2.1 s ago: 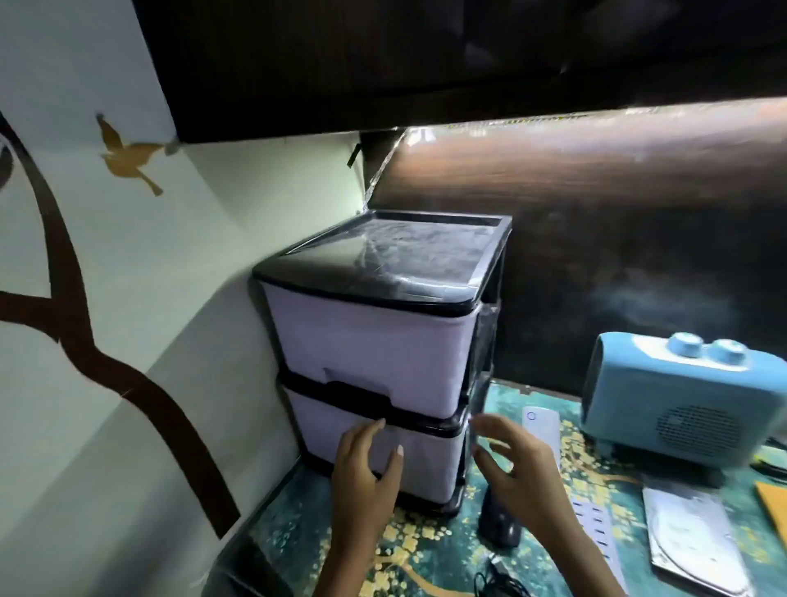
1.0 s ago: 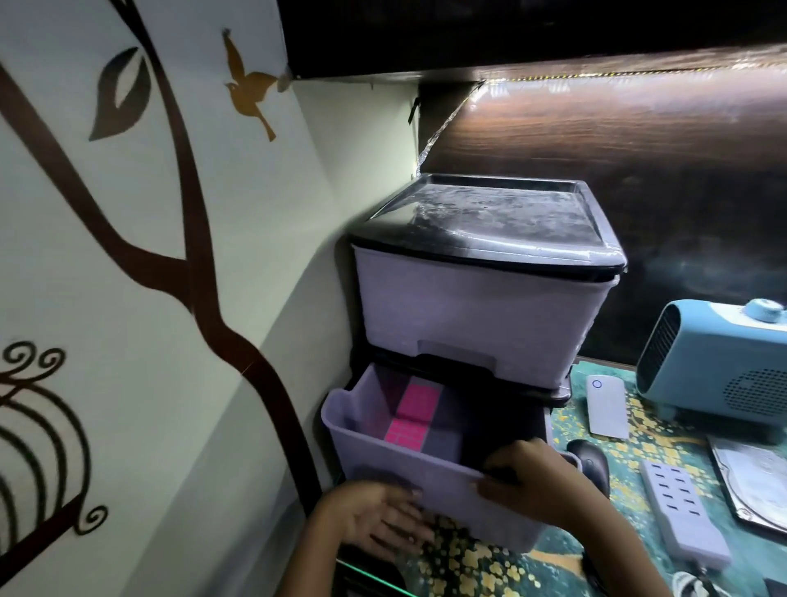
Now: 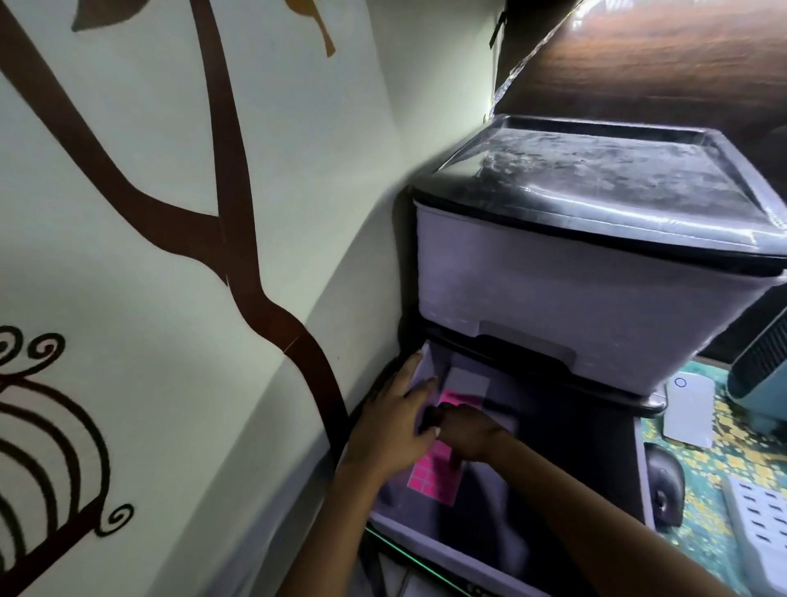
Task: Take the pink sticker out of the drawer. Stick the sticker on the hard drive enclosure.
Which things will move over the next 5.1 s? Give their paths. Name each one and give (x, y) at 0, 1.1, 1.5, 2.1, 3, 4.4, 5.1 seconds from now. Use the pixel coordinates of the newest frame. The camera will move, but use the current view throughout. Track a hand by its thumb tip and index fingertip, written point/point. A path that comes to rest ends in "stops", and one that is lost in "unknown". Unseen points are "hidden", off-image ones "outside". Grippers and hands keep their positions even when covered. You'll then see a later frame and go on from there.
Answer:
lilac plastic drawer: (510, 492) (515, 526) (514, 529) (534, 416) (600, 416) hidden hidden
sheet of pink stickers: (448, 437) (600, 445) (694, 426) outside outside outside outside
left hand: (441, 421)/(439, 371) (498, 511)/(492, 448) (491, 543)/(509, 502) (532, 402)/(511, 386) outside outside outside
right hand: (453, 460)/(422, 425) (601, 394)/(614, 407) (716, 381)/(736, 392) outside outside outside outside

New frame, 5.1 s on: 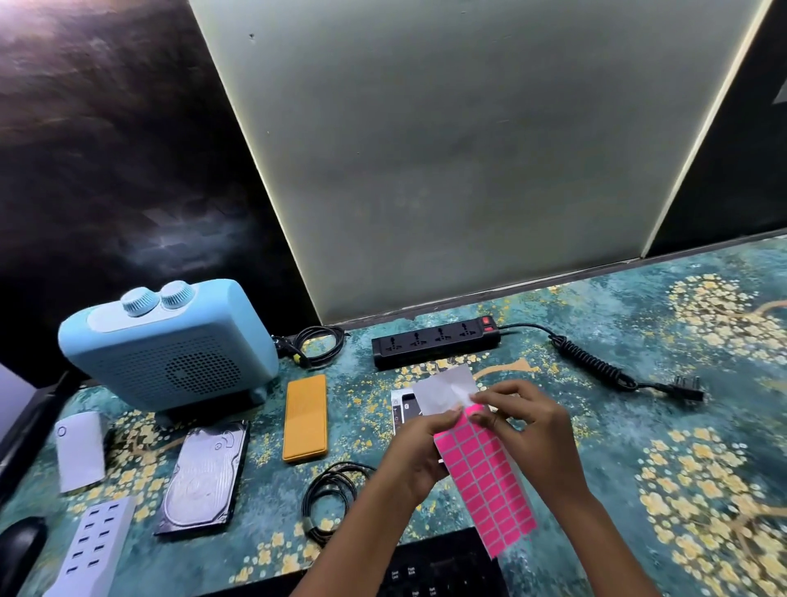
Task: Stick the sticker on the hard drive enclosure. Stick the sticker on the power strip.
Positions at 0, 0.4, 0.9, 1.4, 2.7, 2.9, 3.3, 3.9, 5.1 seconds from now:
sheet of pink stickers: (476, 460) (527, 459) (567, 468) (570, 465) (570, 465) (570, 465) (570, 465) (570, 465) (571, 492)
silver and black hard drive enclosure: (406, 410) (406, 410) (438, 422) (438, 374) (452, 419) (449, 417) (427, 398) (431, 410) (438, 427)
small pink sticker: (475, 410) (529, 371) hidden hidden hidden (446, 395) (428, 379) hidden hidden
left hand: (462, 411)/(471, 418) (497, 401)/(505, 413) (482, 465)/(464, 424) (434, 376)/(429, 395) (395, 381)/(416, 394) (393, 383)/(414, 395) (381, 370)/(394, 393) (436, 409)/(441, 392) (428, 458)/(414, 440)
right hand: (475, 412)/(472, 397) (509, 412)/(521, 376) (549, 438)/(553, 399) (507, 409)/(504, 400) (440, 391)/(474, 358) (449, 391)/(466, 359) (441, 382)/(451, 359) (449, 385)/(440, 387) (533, 454)/(557, 432)

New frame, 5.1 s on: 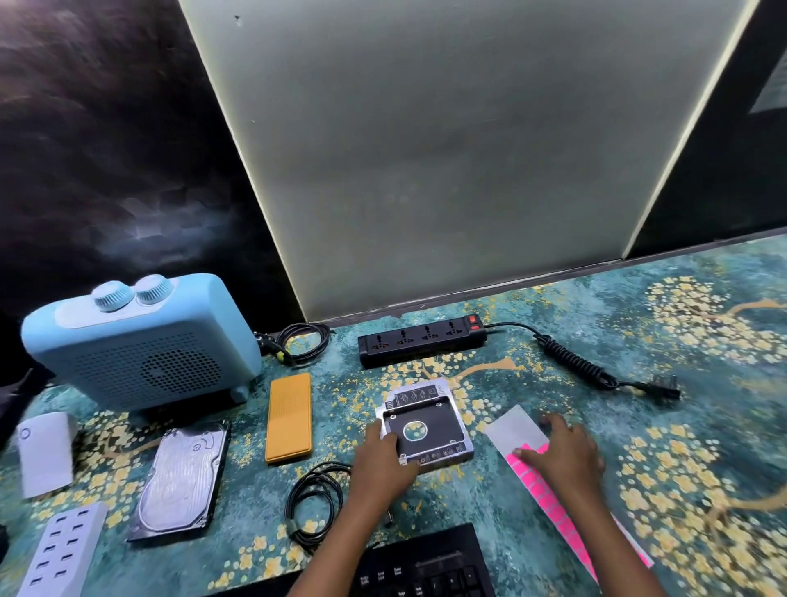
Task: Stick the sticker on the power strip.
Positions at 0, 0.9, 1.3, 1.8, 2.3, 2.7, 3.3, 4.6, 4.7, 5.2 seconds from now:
sheet of pink stickers: (556, 490) (486, 472) (498, 461) (484, 429) (491, 416) (539, 446) (546, 442) (525, 414) stops
black power strip: (422, 340) (422, 340) (422, 340) (422, 340) (422, 340) (422, 340) (423, 339) (420, 358) stops
small pink sticker: hidden hidden hidden hidden hidden (529, 371) hidden (391, 363) stops
left hand: (415, 457)/(402, 439) (461, 412)/(466, 428) (460, 404)/(473, 421) (458, 388)/(467, 409) (458, 384)/(466, 393) (472, 386)/(483, 396) (404, 370)/(390, 329) (366, 350)/(370, 367) stops
right hand: (519, 452)/(543, 430) (474, 432)/(470, 400) (477, 420)/(471, 400) (468, 403)/(465, 384) (473, 401)/(473, 397) (512, 415)/(523, 373) (526, 420)/(532, 377) (386, 363)/(393, 363) (386, 363)/(393, 363) (380, 369)/(387, 340)

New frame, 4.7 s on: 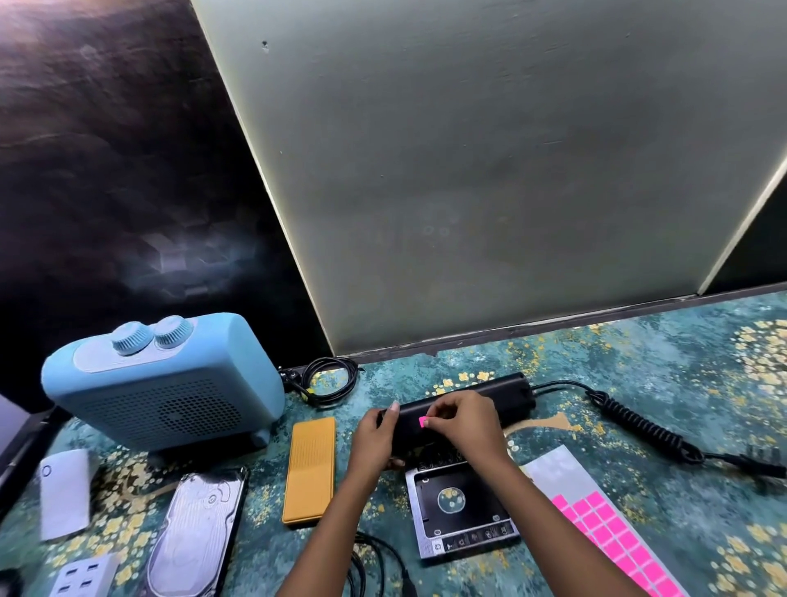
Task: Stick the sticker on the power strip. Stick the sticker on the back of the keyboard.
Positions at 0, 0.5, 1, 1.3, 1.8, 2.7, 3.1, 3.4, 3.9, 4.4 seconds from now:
sheet of pink stickers: (600, 527) (600, 527) (600, 527) (600, 527) (600, 527) (600, 527) (600, 527) (600, 527) (600, 527) outside
black power strip: (457, 412) (459, 412) (457, 415) (459, 416) (454, 411) (458, 384) (459, 382) (453, 372) stops
left hand: (395, 401)/(399, 419) (398, 405)/(400, 415) (397, 418)/(398, 422) (398, 417)/(400, 422) (407, 435)/(406, 414) (425, 419)/(403, 381) (430, 425)/(405, 384) (421, 419)/(402, 380) (436, 439)/(423, 398) (489, 502)/(483, 463)
right hand: (418, 420)/(427, 421) (411, 426)/(420, 390) (415, 427)/(416, 396) (431, 419)/(422, 392) (489, 422)/(481, 391) (530, 415)/(523, 377) (621, 411)/(618, 396) (584, 408)/(579, 393) (569, 483)/(580, 457) (568, 537)/(580, 498)

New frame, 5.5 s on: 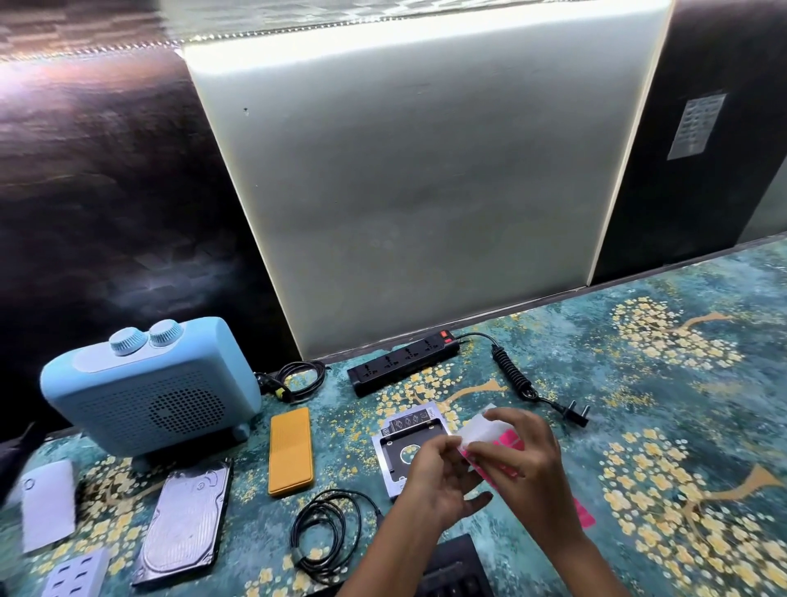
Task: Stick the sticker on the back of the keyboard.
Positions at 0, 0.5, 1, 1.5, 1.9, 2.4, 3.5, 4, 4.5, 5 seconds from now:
sheet of pink stickers: (510, 462) (530, 500) (540, 515) (548, 519) stops
black keyboard: (437, 575) (437, 575) (437, 575) (437, 575) (437, 575) outside outside (269, 574) (291, 551) (291, 548)
small pink sticker: (465, 452) (543, 417) (535, 439) (385, 540) outside outside hidden (291, 529) (325, 538) (329, 533)
left hand: (465, 444)/(474, 451) (461, 445)/(474, 449) (435, 472)/(445, 475) (330, 549)/(338, 538) outside outside outside (264, 547)/(266, 521) (274, 527)/(257, 512) (278, 533)/(258, 521)
right hand: (470, 449)/(467, 443) (522, 465)/(540, 417) (517, 482)/(527, 442) outside/(379, 550) outside outside outside (299, 548)/(289, 533) (328, 544)/(331, 539) (348, 541)/(358, 548)

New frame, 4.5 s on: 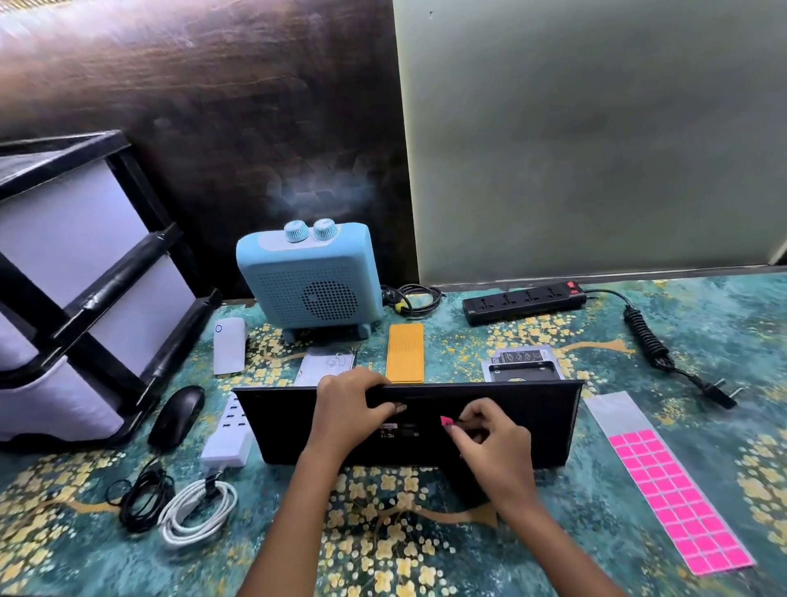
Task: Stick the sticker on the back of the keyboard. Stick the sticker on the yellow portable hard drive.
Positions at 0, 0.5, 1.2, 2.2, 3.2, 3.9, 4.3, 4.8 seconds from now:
sheet of pink stickers: (662, 480) (662, 480) (662, 480) (662, 480) (662, 480) (672, 465) (603, 424) (581, 420)
black keyboard: (412, 425) (408, 425) (419, 426) (444, 496) (453, 504) stops
left hand: (406, 399)/(390, 386) (411, 404)/(392, 393) (406, 413)/(390, 404) outside/(419, 539) (453, 466)/(462, 439) (563, 418)/(559, 388) (590, 380)/(586, 380) (566, 371)/(574, 387)
right hand: (447, 427)/(453, 423) (463, 431)/(476, 436) (482, 432)/(469, 373) outside/(466, 549) (577, 465)/(580, 438) (649, 450)/(667, 448) (589, 405)/(610, 389) (584, 386)/(584, 370)

